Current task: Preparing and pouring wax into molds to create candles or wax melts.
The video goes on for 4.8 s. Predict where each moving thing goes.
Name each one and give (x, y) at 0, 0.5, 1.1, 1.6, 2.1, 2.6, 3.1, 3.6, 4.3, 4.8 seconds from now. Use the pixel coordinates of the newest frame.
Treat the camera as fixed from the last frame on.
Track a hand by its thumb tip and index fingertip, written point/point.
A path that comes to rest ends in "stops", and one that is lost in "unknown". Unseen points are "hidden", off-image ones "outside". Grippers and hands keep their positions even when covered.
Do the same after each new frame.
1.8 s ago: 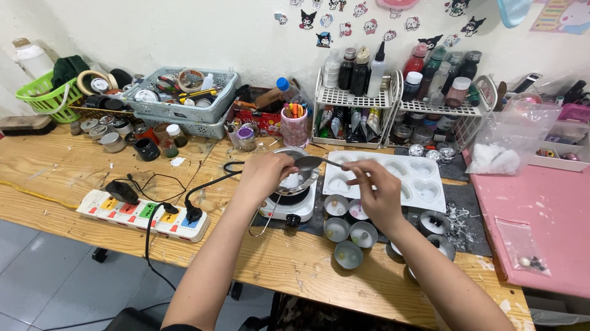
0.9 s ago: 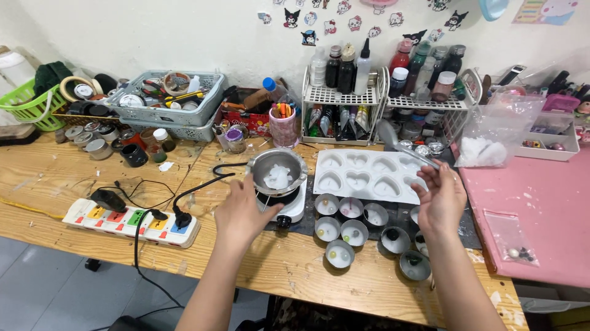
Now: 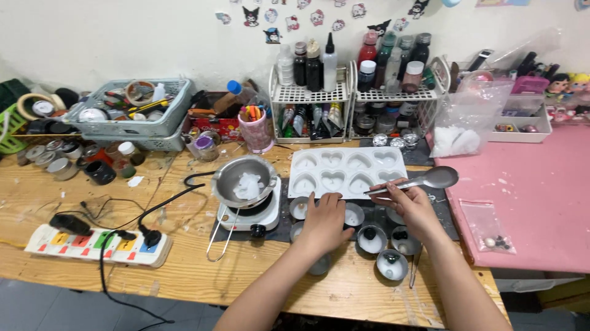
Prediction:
metal spoon: (412, 183) (410, 192) (386, 223) (371, 221) (373, 220) (369, 224) (357, 234) (361, 234) (368, 232) (374, 230)
small metal cup with white wax: (352, 215) (354, 208) (344, 194) (344, 197) (344, 197) (341, 199) (333, 202) stops
left hand: (351, 232)/(340, 205) (359, 225)/(347, 196) (357, 206)/(347, 179) (358, 210)/(351, 185) (358, 210)/(352, 184) (331, 180)/(343, 185) (324, 186)/(337, 193) stops
right hand: (390, 187)/(384, 189) (391, 187)/(382, 187) (364, 208)/(363, 202) (356, 213)/(356, 205) (358, 211)/(359, 207) (356, 210)/(356, 205) (344, 224)/(347, 217) (348, 227)/(349, 220) (355, 228)/(351, 218) (352, 213)/(356, 212)

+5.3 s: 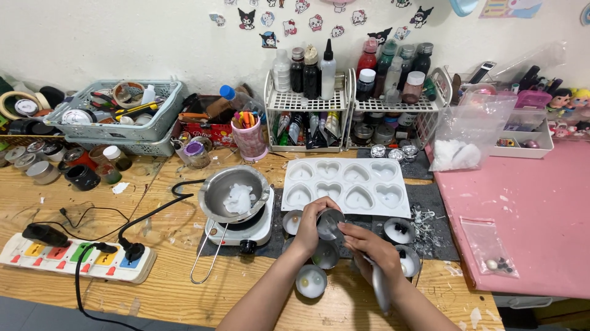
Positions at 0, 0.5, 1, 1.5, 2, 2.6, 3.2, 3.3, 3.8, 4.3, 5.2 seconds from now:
metal spoon: (369, 261) (351, 268) (375, 261) (351, 265) (369, 260) (349, 265) (367, 262) (373, 258) (352, 263) (360, 259) (360, 266)
right hand: (346, 243)/(345, 238) (339, 257)/(339, 249) (348, 248)/(346, 243) (337, 252)/(337, 244) (346, 239)/(344, 235) (334, 252)/(336, 245) (346, 244)/(345, 242) (349, 241)/(350, 240) (337, 250)/(338, 243) (340, 247)/(342, 244) (340, 257)/(348, 254)

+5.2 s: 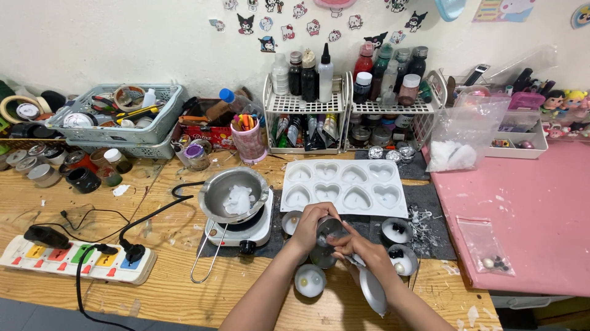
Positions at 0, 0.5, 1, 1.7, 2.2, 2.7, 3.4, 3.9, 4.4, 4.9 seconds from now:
metal spoon: (358, 264) (367, 255) (391, 229) (278, 162) (248, 157) (248, 154) (255, 144) (255, 150) (261, 148) (303, 142)
small metal cup with white wax: (331, 232) (327, 226) (330, 221) (329, 220) hidden hidden hidden hidden hidden (241, 193)
left hand: (324, 211)/(334, 223) (320, 205)/(333, 218) (321, 196)/(334, 212) (313, 198)/(329, 203) (322, 195)/(336, 209) (328, 198)/(337, 210) (266, 216)/(273, 218) (244, 178)/(236, 178) (233, 192)/(226, 184) (234, 155)/(253, 177)
right hand: (338, 256)/(345, 253) (340, 243)/(344, 246) (370, 222)/(369, 226) (264, 165)/(267, 171) (232, 175)/(237, 167) (232, 181)/(241, 164) (240, 156)/(246, 155) (243, 161)/(246, 162) (249, 155)/(252, 156) (293, 140)/(288, 147)

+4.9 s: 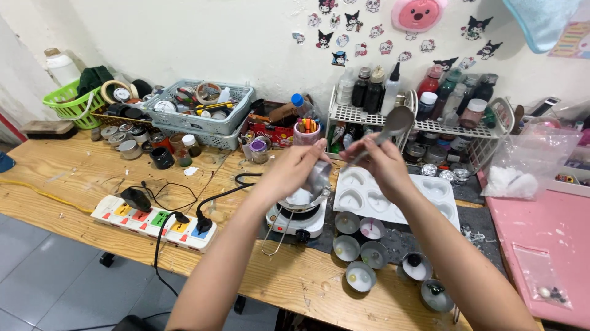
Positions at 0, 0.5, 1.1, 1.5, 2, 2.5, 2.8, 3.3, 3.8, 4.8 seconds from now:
metal spoon: (376, 142) (453, 201) (417, 229) (414, 227) (421, 230) (413, 235) (434, 228) (504, 235) (461, 214) (403, 226)
small metal cup with white wax: (319, 177) (396, 208) (400, 219) (408, 219) (412, 221) (406, 223) (402, 221) (393, 209) (389, 204) (386, 206)
left hand: (322, 142)/(329, 165) (383, 175)/(410, 198) (386, 185)/(409, 207) (398, 192)/(413, 212) (404, 195)/(416, 212) (398, 192)/(414, 216) (388, 188)/(409, 211) (387, 189)/(404, 200) (381, 186)/(400, 194) (372, 185)/(390, 195)
right hand: (367, 139)/(361, 145) (456, 198)/(445, 203) (412, 236)/(410, 216) (404, 232)/(405, 218) (407, 230)/(408, 223) (406, 241)/(407, 223) (418, 231)/(420, 223) (498, 246)/(505, 247) (469, 218)/(465, 212) (408, 223)/(406, 217)

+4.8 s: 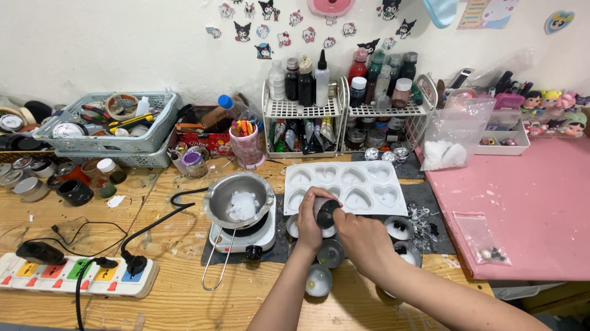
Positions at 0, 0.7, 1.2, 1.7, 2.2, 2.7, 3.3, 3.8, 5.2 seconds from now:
metal spoon: (346, 230) (353, 246) (359, 251) (365, 256) (368, 244) (304, 200) (287, 179) (352, 212) (357, 236)
small metal cup with white wax: (326, 212) (330, 218) (333, 224) (334, 221) (332, 215) (327, 216) (326, 210) (324, 203) (333, 223)
left hand: (308, 193)/(329, 200) (319, 196)/(334, 208) (332, 207)/(342, 217) (327, 202)/(336, 213) (318, 194)/(332, 204) (312, 197)/(324, 202) (309, 192)/(324, 191) (304, 190)/(324, 193) (323, 202)/(333, 217)
right hand: (350, 226)/(347, 219) (349, 234)/(344, 227) (348, 237)/(344, 234) (337, 231)/(341, 231) (329, 224)/(339, 237) (277, 192)/(289, 203) (269, 179)/(275, 170) (339, 215)/(341, 210) (346, 231)/(341, 229)

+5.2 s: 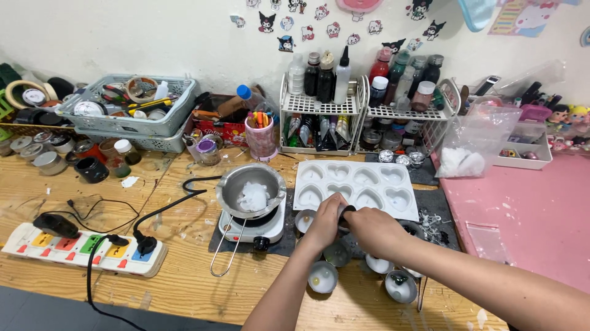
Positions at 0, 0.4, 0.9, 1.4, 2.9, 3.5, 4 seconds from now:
metal spoon: (369, 233) (385, 249) (373, 230) (291, 183) (356, 213) (356, 224) (357, 230)
small metal cup with white wax: (345, 218) (348, 215) (335, 203) (337, 217) (333, 197) (338, 210) (341, 219)
left hand: (336, 196)/(346, 212) (339, 197)/(347, 209) (317, 185)/(333, 192) (326, 192)/(336, 204) (313, 187)/(335, 186) (327, 190)/(342, 197) (338, 199)/(348, 214)
right hand: (359, 227)/(353, 225) (353, 225)/(359, 230) (337, 204)/(345, 224) (271, 177)/(283, 176) (359, 212)/(357, 204) (356, 214)/(353, 211) (359, 219)/(355, 215)

